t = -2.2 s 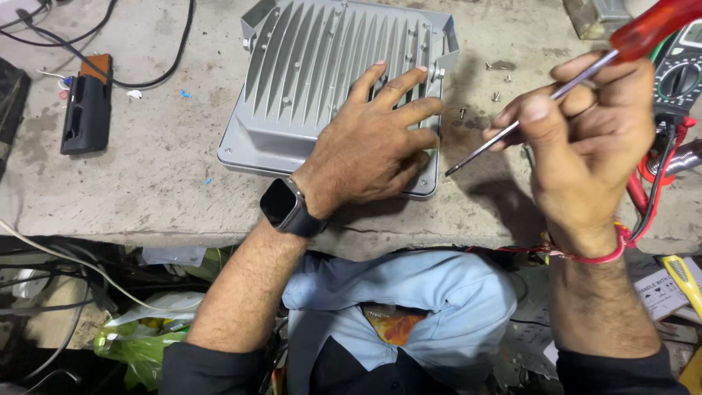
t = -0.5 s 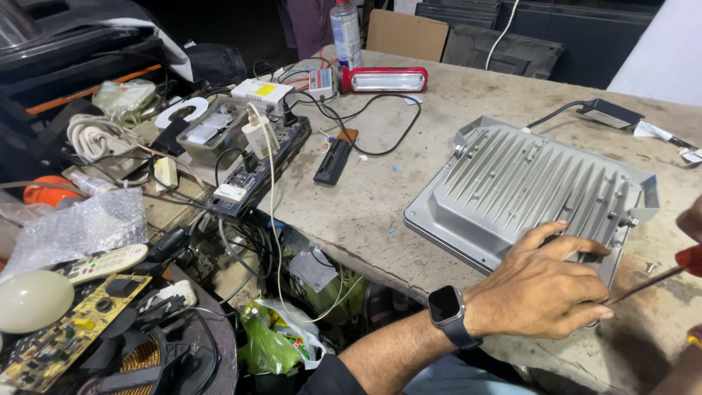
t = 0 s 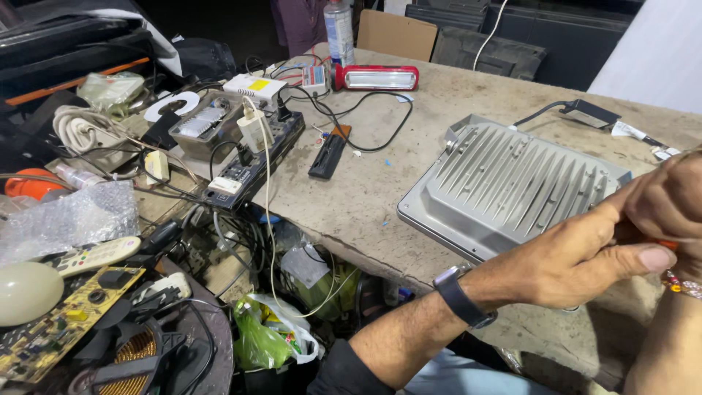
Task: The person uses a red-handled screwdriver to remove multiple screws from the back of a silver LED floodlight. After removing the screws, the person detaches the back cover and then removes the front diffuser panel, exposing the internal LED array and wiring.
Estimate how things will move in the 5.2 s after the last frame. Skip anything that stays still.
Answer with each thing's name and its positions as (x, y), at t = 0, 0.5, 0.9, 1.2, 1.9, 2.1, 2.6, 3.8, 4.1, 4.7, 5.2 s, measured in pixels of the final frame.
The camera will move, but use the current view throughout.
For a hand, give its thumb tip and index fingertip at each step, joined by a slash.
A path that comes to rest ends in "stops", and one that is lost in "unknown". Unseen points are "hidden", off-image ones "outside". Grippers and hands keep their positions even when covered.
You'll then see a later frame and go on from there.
red-handled screwdriver: (665, 246) (672, 232) (664, 255) (678, 245) (679, 239) (670, 250) (667, 228) (678, 216) (682, 239) (657, 238) (634, 234)
left hand: (648, 250)/(653, 202) (655, 258)/(659, 237) (604, 289)/(625, 288) (584, 295)/(613, 281) (605, 291)/(589, 288) (603, 293)/(585, 290) (608, 289)/(587, 284) (607, 288)/(602, 280) (614, 298)/(586, 286) (600, 302)/(586, 291) (583, 309)/(581, 290)
right hand: outside outside/(697, 213) outside outside/(701, 224) outside outside outside outside/(691, 191) outside (593, 268)/(613, 238) (592, 271)/(597, 251)

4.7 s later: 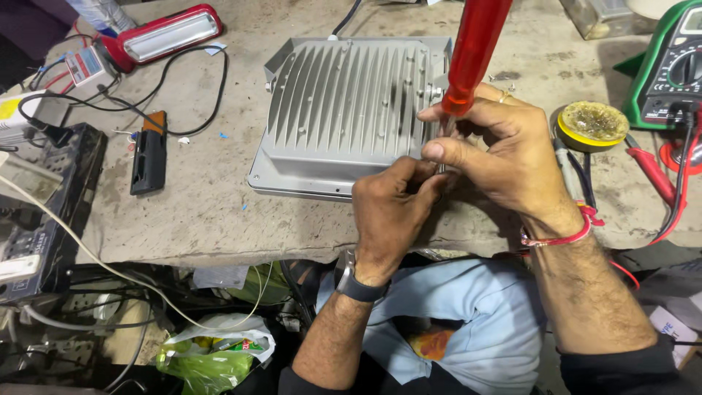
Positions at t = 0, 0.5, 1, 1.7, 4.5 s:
red-handled screwdriver: (458, 97) (453, 98) (469, 82) (505, 68) hidden
left hand: (446, 175)/(433, 171) (437, 187)/(430, 171) (439, 188)/(431, 171) (431, 195)/(429, 189) (507, 127)/(502, 122)
right hand: (424, 150)/(428, 113) (436, 148)/(434, 127) (439, 141)/(436, 113) (484, 44)/(484, 34) unknown

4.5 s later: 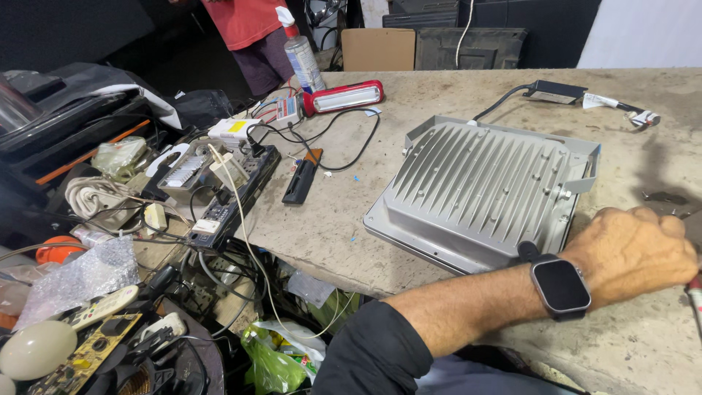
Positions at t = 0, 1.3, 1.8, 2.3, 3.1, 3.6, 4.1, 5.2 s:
red-handled screwdriver: hidden (585, 193) (655, 173) (597, 178) (470, 189) (439, 212) (431, 203) (414, 197)
silver LED floodlight: (480, 195) (488, 203) (521, 208) (488, 216) (447, 216) stops
left hand: (662, 260)/(656, 252) (410, 222)/(389, 215) (431, 288)/(428, 270) (426, 297)/(420, 278) (423, 303)/(426, 269) (423, 302)/(424, 273) (422, 287)/(423, 264) (407, 212)/(427, 167)

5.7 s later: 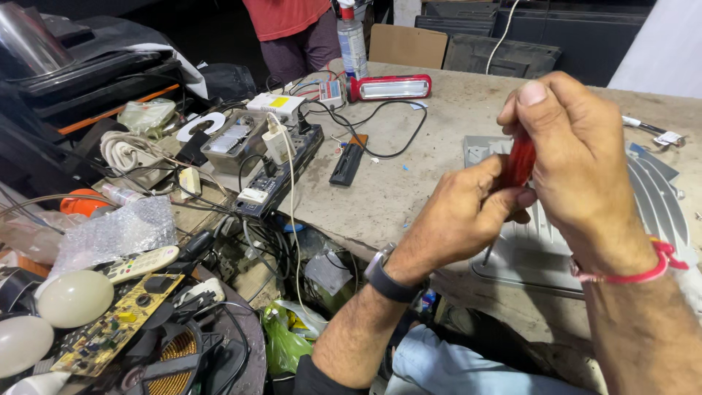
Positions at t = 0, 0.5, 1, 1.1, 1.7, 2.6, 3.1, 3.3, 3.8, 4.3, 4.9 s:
red-handled screwdriver: (519, 170) (511, 181) (513, 180) (510, 179) (502, 184) (500, 150) (534, 167) (516, 172) (533, 170) (524, 187) (495, 196)
silver LED floodlight: (559, 219) (559, 219) (559, 219) (559, 219) (559, 219) (559, 219) (559, 219) (559, 219) (616, 228) (614, 234) (611, 231)
left hand: (520, 189)/(524, 181) (528, 198)/(514, 183) (500, 202)/(521, 192) (503, 201)/(515, 193) (510, 199)/(509, 180) (485, 242)/(490, 229) (492, 255)/(497, 243) (491, 247)/(494, 239) (495, 257)/(512, 249) (496, 257)/(495, 252) (485, 256)/(486, 240)
right hand: (528, 91)/(506, 122) (547, 46)/(565, 134) (568, 9)/(583, 113) (554, 21)/(562, 122) (506, 89)/(514, 147) (469, 115)/(478, 138) (569, 136)/(529, 183) (559, 142)/(515, 131) (551, 120)/(523, 135) (556, 135)/(518, 167) (541, 135)/(459, 164)

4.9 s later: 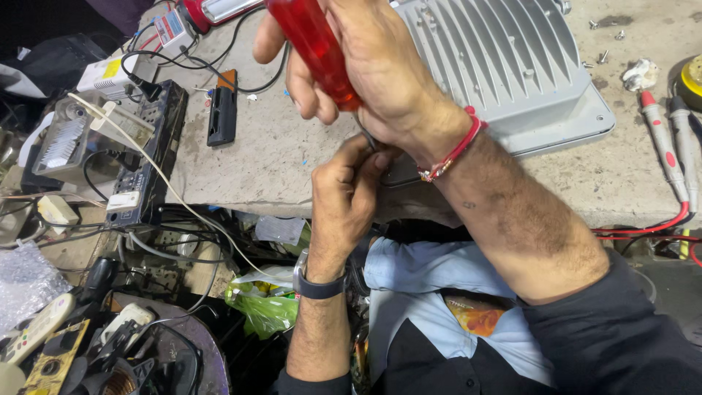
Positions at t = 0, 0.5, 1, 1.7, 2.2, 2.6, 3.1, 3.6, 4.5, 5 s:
red-handled screwdriver: (335, 82) (379, 72) (379, 79) (367, 74) outside outside outside outside (506, 1) (489, 16)
silver LED floodlight: (488, 71) (471, 63) (464, 63) (472, 64) (465, 79) (486, 59) (445, 75) (368, 87) (326, 107) (327, 108)
left hand: (382, 153)/(378, 134) (398, 153)/(381, 141) (394, 167)/(378, 155) (392, 174)/(387, 164) (396, 159)/(380, 163) (638, 11)/outside (524, 138)/(508, 141) (436, 118)/(431, 114) (434, 71)/(446, 49) (466, 109)/(455, 85)
right hand: outside/(284, 57) (375, 127)/(369, 96) (378, 134)/(363, 110) (372, 130)/(356, 104) outside unknown

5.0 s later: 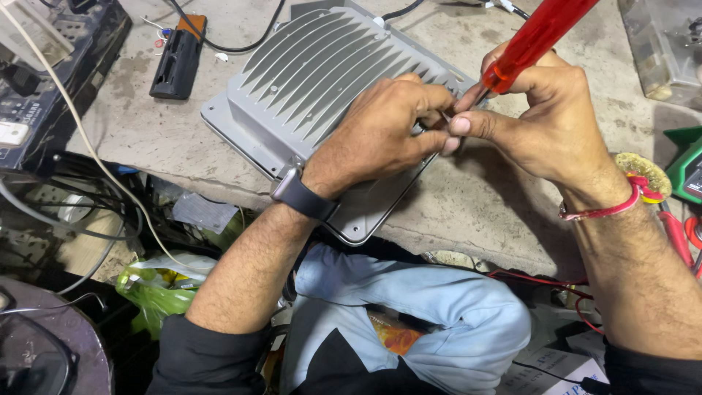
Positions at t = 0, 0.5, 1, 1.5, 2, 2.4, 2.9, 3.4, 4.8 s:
red-handled screwdriver: (502, 72) (497, 70) (506, 57) (516, 43) (471, 63) (503, 77) (515, 79) (509, 76) (507, 32)
left hand: (454, 148)/(449, 122) (453, 143)/(447, 134) (511, 87)/(525, 7) (524, 64)/(510, 46) (524, 70)/(482, 48) (490, 118)/(480, 89) (481, 139)/(443, 32) (461, 128)/(440, 66) (441, 173)/(439, 170)
right hand: (452, 130)/(463, 99) (588, 74)/(576, 69) outside/(611, 40) (624, 45)/(608, 73) (541, 1)/(532, 2) (531, 38)/(536, 10) (472, 92)/(494, 51) (457, 102)/(471, 81) (497, 71)/(505, 58)

